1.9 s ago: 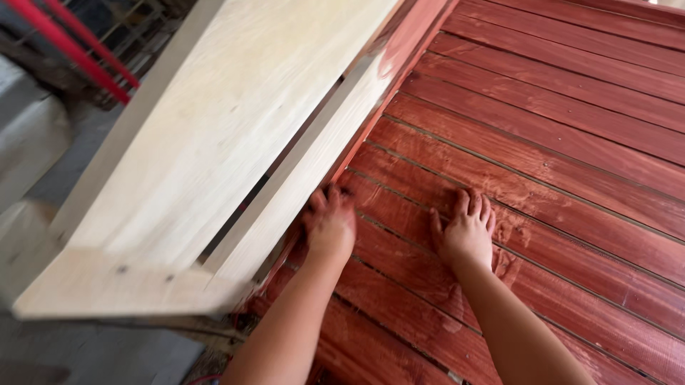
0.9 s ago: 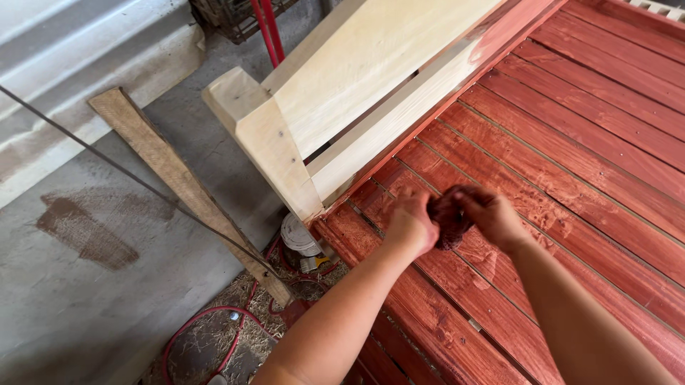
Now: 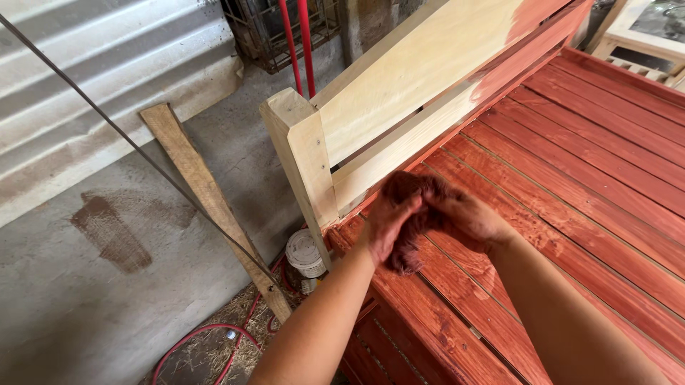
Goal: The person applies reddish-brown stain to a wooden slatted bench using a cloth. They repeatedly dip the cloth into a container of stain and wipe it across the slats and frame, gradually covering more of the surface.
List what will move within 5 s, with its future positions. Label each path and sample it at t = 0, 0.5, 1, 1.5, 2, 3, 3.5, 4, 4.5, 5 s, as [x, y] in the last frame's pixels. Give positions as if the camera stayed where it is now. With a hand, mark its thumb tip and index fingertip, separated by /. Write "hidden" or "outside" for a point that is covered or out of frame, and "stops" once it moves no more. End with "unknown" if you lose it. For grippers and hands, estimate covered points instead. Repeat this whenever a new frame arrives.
stain-soaked reddish-brown cloth: [409, 214] [415, 205] [275, 87] [332, 105] [302, 115] [345, 122] [327, 130] [371, 114] [340, 108] [309, 97]
left hand: [420, 207]/[407, 184] [373, 202]/[401, 192] [298, 110]/[271, 71] [342, 85]/[340, 71] [308, 112]/[310, 91] [367, 82]/[367, 72] [337, 134]/[339, 104] [384, 100]/[390, 77] [347, 92]/[344, 78] [343, 132]/[336, 112]
right hand: [429, 196]/[413, 185] [460, 163]/[417, 180] [376, 157]/[383, 125] [299, 155]/[349, 68] [319, 153]/[370, 76] [319, 156]/[375, 64] [325, 154]/[366, 86] [313, 158]/[329, 104] [323, 154]/[373, 94] [348, 154]/[374, 100]

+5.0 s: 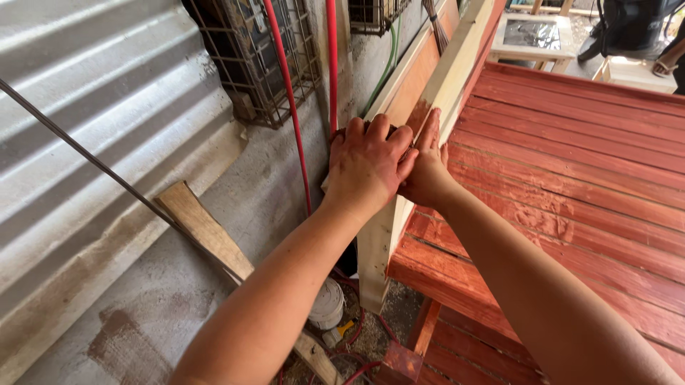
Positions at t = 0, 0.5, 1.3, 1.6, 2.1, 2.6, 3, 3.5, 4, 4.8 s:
stain-soaked reddish-brown cloth: [369, 133] [368, 129] [390, 121] [408, 130] [392, 121] [375, 137] [349, 239] [357, 174] [357, 270] [359, 266]
left hand: [413, 154]/[398, 139] [420, 147]/[401, 125] [407, 116]/[388, 106] [426, 128]/[418, 117] [403, 118]/[395, 115] [392, 136]/[382, 119] [348, 228]/[334, 223] [366, 170]/[348, 156] [351, 265]/[346, 265] [359, 253]/[346, 253]
right hand: [384, 181]/[394, 127] [390, 180]/[392, 137] [424, 189]/[433, 124] [423, 187]/[422, 126] [423, 192]/[407, 137] [427, 200]/[407, 151] [437, 220]/[419, 178] [412, 221]/[393, 197] [418, 240]/[406, 231] [402, 260]/[399, 248]

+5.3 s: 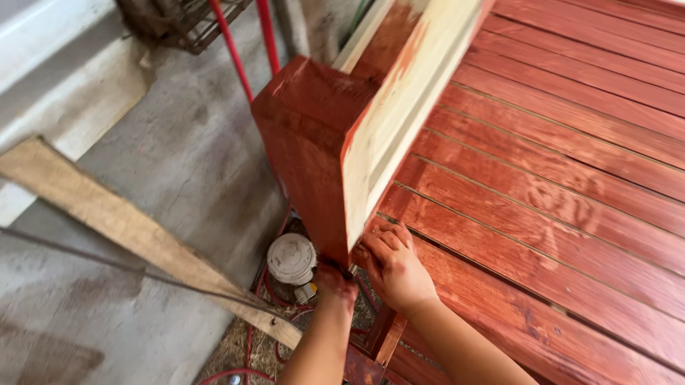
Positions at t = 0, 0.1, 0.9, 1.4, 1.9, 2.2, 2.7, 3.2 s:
stain-soaked reddish-brown cloth: [335, 267] [333, 262] [318, 242] [334, 276] [342, 270] [338, 274] [339, 281] [334, 255]
left hand: [327, 242]/[337, 235] [324, 234]/[338, 225] [304, 238]/[309, 225] [319, 252]/[338, 238] [320, 251]/[337, 240] [321, 252]/[339, 242] [324, 259]/[342, 250] [316, 241]/[336, 229]
right hand: [364, 255]/[361, 239] [363, 255]/[361, 240] [365, 293]/[359, 273] [371, 301]/[370, 269] [372, 300]/[369, 265] [372, 299]/[367, 260] [374, 301]/[371, 266] [376, 297]/[370, 271]

